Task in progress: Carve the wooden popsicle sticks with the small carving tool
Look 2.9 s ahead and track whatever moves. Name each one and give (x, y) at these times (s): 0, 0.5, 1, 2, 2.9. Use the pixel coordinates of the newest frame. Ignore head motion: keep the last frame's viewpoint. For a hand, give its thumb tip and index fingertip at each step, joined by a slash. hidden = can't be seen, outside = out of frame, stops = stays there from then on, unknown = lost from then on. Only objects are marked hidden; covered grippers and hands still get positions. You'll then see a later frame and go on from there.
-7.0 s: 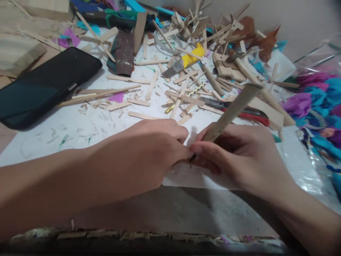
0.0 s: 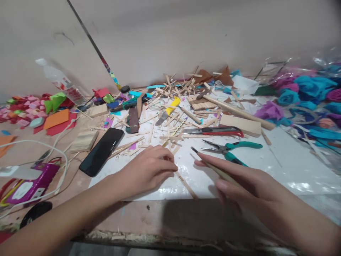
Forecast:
wooden-handled carving tool: (232, 180) hidden hidden (222, 196) (221, 197)
left hand: (172, 170)/(177, 173) (173, 177)/(172, 187) (170, 175)/(174, 188) stops

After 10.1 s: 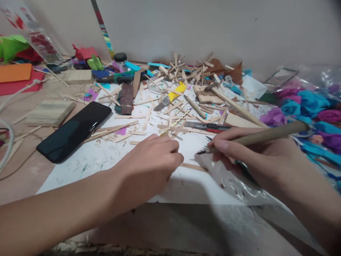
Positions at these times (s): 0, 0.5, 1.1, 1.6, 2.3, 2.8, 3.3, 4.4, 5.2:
wooden-handled carving tool: (250, 139) (225, 148) (225, 153) (225, 156) (226, 151) (219, 149) (202, 141) (237, 172) (216, 165)
wooden popsicle stick: (188, 166) (185, 164) (183, 163) (183, 163) (185, 164) (182, 163) stops
left hand: (171, 163)/(171, 172) (170, 159)/(170, 170) (168, 164)/(166, 173) (169, 162)/(166, 173) (167, 163)/(167, 174) (171, 160)/(170, 170) (170, 160)/(173, 169) (167, 166)/(171, 172) (164, 164)/(164, 173)
right hand: (207, 144)/(210, 155) (197, 149)/(197, 162) (196, 154)/(194, 159) (191, 156)/(190, 163) (195, 153)/(195, 160) (188, 155)/(189, 166) (179, 153)/(184, 164) (197, 163)/(190, 171) (184, 167)/(186, 178)

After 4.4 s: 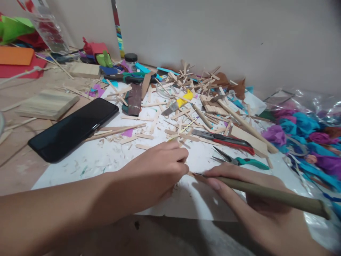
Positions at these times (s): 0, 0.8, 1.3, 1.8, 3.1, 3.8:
wooden-handled carving tool: (256, 190) (234, 180) (215, 213) hidden (242, 211) (246, 183)
left hand: (174, 176)/(179, 182) (170, 173)/(170, 183) (177, 174)/(171, 185) (171, 175)/(173, 181) (164, 197)/(154, 202) (172, 192)/(173, 189)
right hand: (209, 176)/(202, 183) (197, 179)/(197, 191) (207, 210)/(183, 193) unknown

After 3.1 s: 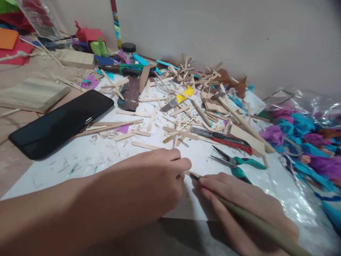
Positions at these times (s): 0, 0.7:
wooden-handled carving tool: (242, 214) (247, 184)
left hand: (160, 196)/(150, 202) (169, 191)/(170, 188)
right hand: (209, 191)/(200, 187) (207, 173)/(204, 178)

